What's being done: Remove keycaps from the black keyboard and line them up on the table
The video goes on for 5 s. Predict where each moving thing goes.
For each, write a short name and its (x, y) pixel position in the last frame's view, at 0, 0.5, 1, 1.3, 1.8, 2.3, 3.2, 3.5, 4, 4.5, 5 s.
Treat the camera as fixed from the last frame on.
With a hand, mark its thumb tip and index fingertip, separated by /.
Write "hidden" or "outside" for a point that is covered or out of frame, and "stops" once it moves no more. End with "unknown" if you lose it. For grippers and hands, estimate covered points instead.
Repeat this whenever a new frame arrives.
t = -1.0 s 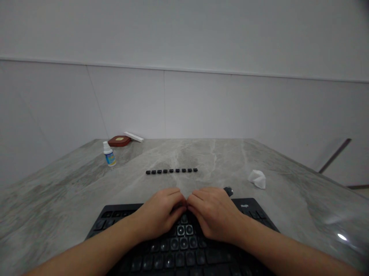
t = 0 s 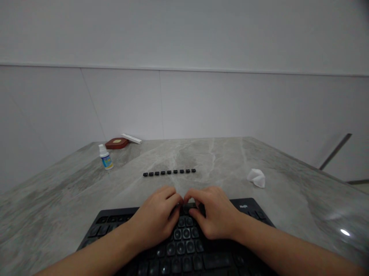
black keycap: (186, 210) (186, 210) (186, 210) (186, 210) (186, 210) (186, 210) (186, 210) (186, 210) (186, 210) (187, 203) (191, 194)
left hand: (178, 206)/(182, 211) (178, 213)/(184, 217) (178, 213)/(188, 215) (182, 213)/(190, 212) (185, 212)/(186, 214) (185, 212)/(186, 215) (186, 211)/(188, 213) (186, 212)/(187, 217) (180, 206)/(185, 203) (183, 208)/(191, 210) (180, 204)/(184, 206)
right hand: (194, 213)/(186, 206) (195, 208)/(188, 208) (195, 204)/(188, 208) (195, 204)/(189, 207) (192, 205)/(193, 209) (194, 216)/(190, 216) (193, 212)/(189, 217) (194, 211)/(191, 217) (194, 199)/(186, 194) (191, 206)/(187, 205) (197, 195)/(196, 196)

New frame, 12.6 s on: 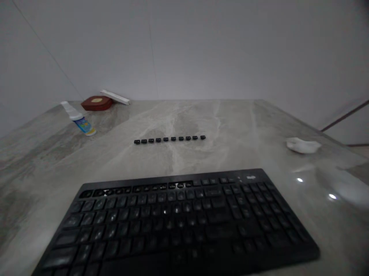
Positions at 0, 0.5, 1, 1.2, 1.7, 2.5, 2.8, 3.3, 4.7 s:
keycap puller with dark handle: hidden hidden (304, 178) (295, 179) (293, 179) (278, 170) (264, 192) hidden (217, 170)

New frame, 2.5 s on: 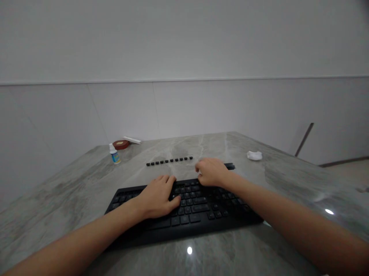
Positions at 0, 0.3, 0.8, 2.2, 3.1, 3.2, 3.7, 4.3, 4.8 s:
keycap puller with dark handle: (228, 166) (220, 177) hidden (197, 173) (213, 161) (213, 161) (217, 171) (220, 174) (225, 179)
left hand: (181, 198)/(177, 182) (181, 194)/(177, 186) (182, 181)/(183, 182) (183, 181)/(187, 181) (183, 185)/(185, 185) (183, 184)/(185, 186) (182, 184)/(186, 185) (179, 185)/(186, 187) (178, 184)/(183, 187)
right hand: (201, 175)/(199, 173) (198, 185)/(188, 183) (194, 184)/(179, 175) (190, 177)/(197, 177) (195, 179)/(189, 181) (196, 179)/(190, 182) (194, 181)/(190, 183) (195, 183)/(190, 184) (194, 185)/(186, 185)

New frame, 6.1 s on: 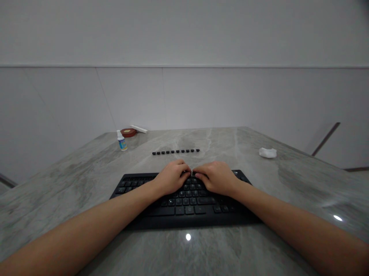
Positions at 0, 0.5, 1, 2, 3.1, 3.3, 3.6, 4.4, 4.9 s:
left hand: (189, 173)/(192, 175) (186, 172)/(189, 173) (186, 174)/(188, 175) (183, 178)/(193, 177) (183, 179)/(196, 179) (183, 180)/(196, 178) (182, 179)/(198, 176) (189, 175)/(192, 174) (190, 174)/(190, 177)
right hand: (198, 175)/(193, 174) (196, 176)/(191, 175) (198, 175)/(192, 174) (196, 176)/(192, 176) (198, 177)/(191, 175) (198, 176)/(191, 175) (200, 175)/(194, 174) (201, 163)/(196, 158) (198, 173)/(195, 174)

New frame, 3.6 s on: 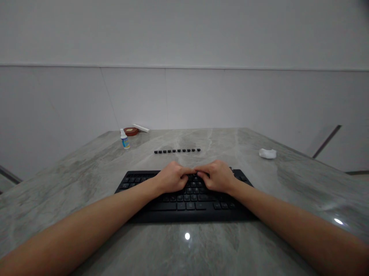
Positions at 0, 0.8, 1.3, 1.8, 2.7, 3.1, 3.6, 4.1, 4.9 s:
keycap puller with dark handle: (231, 169) (232, 169) (232, 170) (229, 168) (229, 169) (229, 168) (230, 169) (233, 168) (229, 155)
black keycap: hidden hidden hidden hidden hidden hidden hidden (193, 168) (203, 147)
left hand: (184, 177)/(199, 174) (191, 173)/(193, 172) (192, 172)/(192, 175) (192, 172)/(190, 176) (191, 171)/(190, 176) (191, 170)/(191, 175) (192, 172)/(193, 172) (190, 169)/(192, 168) (189, 171)/(193, 167)
right hand: (201, 173)/(195, 173) (203, 162)/(197, 157) (200, 172)/(196, 172) (198, 175)/(195, 173) (194, 176)/(195, 174) (194, 174)/(196, 173) (196, 170)/(196, 172) (200, 167)/(194, 162) (205, 146)/(206, 145)

